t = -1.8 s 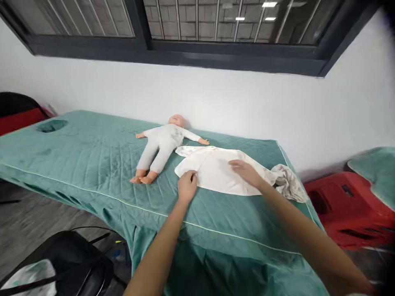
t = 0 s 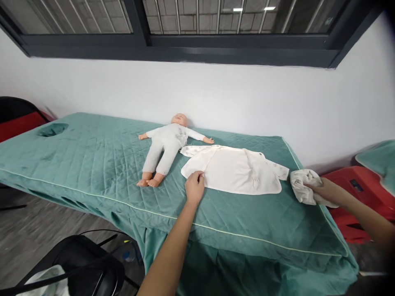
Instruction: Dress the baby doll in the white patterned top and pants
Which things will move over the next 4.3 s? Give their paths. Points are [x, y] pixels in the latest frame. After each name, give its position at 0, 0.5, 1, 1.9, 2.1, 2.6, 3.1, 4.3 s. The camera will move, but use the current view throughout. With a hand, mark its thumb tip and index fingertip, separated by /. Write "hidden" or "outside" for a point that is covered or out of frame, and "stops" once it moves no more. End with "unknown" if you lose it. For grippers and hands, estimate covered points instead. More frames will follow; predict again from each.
baby doll: [169, 140] [169, 140] [169, 140] [184, 141] [204, 146] [236, 164] [239, 164] [244, 163]
white patterned baby pants: hidden [299, 186] [301, 197] [302, 194] stops
left hand: [201, 176]/[204, 174] [201, 177]/[205, 175] [178, 160]/[182, 156] [165, 140]/[170, 144] [186, 144]/[192, 145] [227, 163]/[225, 158] [212, 157]/[210, 154] [206, 153]/[208, 154]

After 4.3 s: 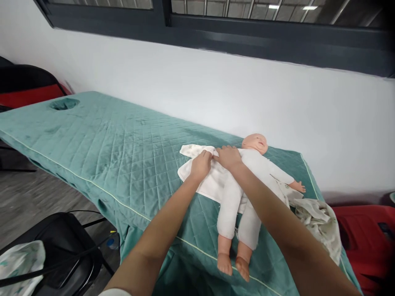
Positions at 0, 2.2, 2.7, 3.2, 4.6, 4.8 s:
baby doll: [250, 177] [236, 172] [234, 176] [232, 174] [231, 170] [232, 169]
white patterned baby top: [231, 177] [233, 169] [232, 172] [228, 168] [231, 164] [233, 165]
left hand: [209, 156]/[211, 158] [243, 186]/[248, 182] [211, 190]/[219, 187] [205, 168]/[204, 162] [273, 168]/[275, 166] [269, 168]/[272, 166]
right hand: [211, 155]/[218, 153] [252, 165]/[256, 159] [252, 166]/[255, 160] [251, 167]/[252, 161] [284, 177]/[283, 184] [293, 172]/[292, 179]

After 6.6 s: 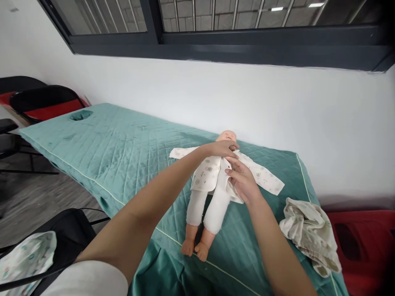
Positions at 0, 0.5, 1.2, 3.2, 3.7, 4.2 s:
baby doll: [217, 177] [217, 177] [217, 177] [220, 167] [223, 162] [223, 163]
white patterned baby top: [222, 171] [223, 168] [214, 168] [222, 162] [224, 156] [224, 158]
left hand: [237, 157]/[241, 150] [225, 144]/[230, 142] [193, 178]/[197, 176] [206, 152]/[208, 151] [210, 149]/[211, 147] [205, 160]/[205, 154]
right hand: [226, 169]/[226, 158] [219, 174]/[217, 168] [228, 180]/[231, 168] unknown

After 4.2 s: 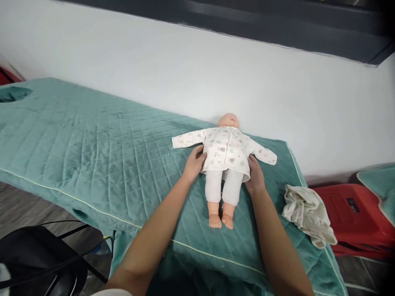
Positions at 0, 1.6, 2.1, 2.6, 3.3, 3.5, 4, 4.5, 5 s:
white patterned baby pants: [309, 214] [309, 214] [309, 214] [309, 214] [301, 231] [305, 242] hidden hidden hidden
left hand: [207, 154]/[205, 147] [210, 161]/[210, 165] [184, 153]/[185, 160] unknown
right hand: [247, 159]/[248, 153] [248, 168]/[245, 171] [267, 171]/[265, 172] [272, 191]/[270, 187] [296, 209]/[291, 210] [306, 192]/[286, 188] unknown

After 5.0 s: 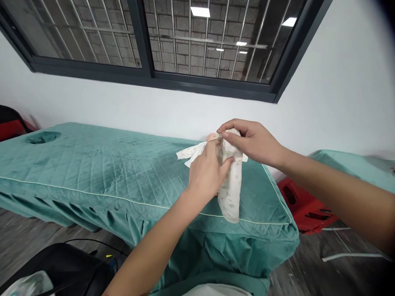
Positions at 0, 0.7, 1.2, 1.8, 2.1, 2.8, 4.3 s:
white patterned baby pants: [230, 177] [213, 173] [224, 188] [238, 194] [242, 186] [225, 182] [219, 195]
left hand: [230, 159]/[221, 144] [222, 134]/[218, 139] [220, 158]/[221, 156] [241, 184]/[245, 173] [243, 164]/[245, 161] [227, 158]/[227, 154] [226, 182]/[229, 181]
right hand: [224, 135]/[218, 135] [227, 155]/[233, 153] [227, 138]/[227, 143] [247, 147]/[235, 148] [252, 186]/[241, 183] [237, 179]/[226, 175] [233, 190]/[229, 188]

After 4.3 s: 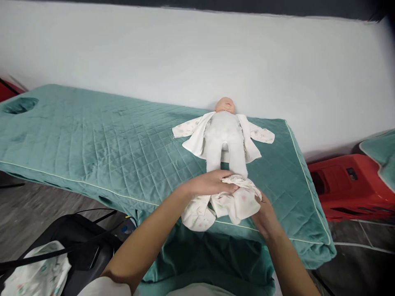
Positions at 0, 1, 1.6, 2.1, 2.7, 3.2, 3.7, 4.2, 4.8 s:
white patterned baby pants: [225, 203] [218, 175] [218, 171] [215, 171] [215, 168] [216, 167] [218, 166] [217, 169] [230, 185]
left hand: [239, 190]/[242, 183] [227, 147]/[225, 145] [213, 144]/[213, 146] [211, 142]/[210, 145] [218, 153]/[220, 148] [212, 147]/[216, 142] [219, 156]/[220, 148] [215, 148]/[215, 146] [221, 200]/[222, 195]
right hand: [247, 194]/[241, 185] [245, 153]/[245, 154] [243, 146]/[242, 145] [236, 150]/[237, 143] [221, 141]/[223, 142] [214, 157]/[211, 150] [222, 143]/[218, 140] [217, 161]/[212, 154] [221, 165]/[216, 165]

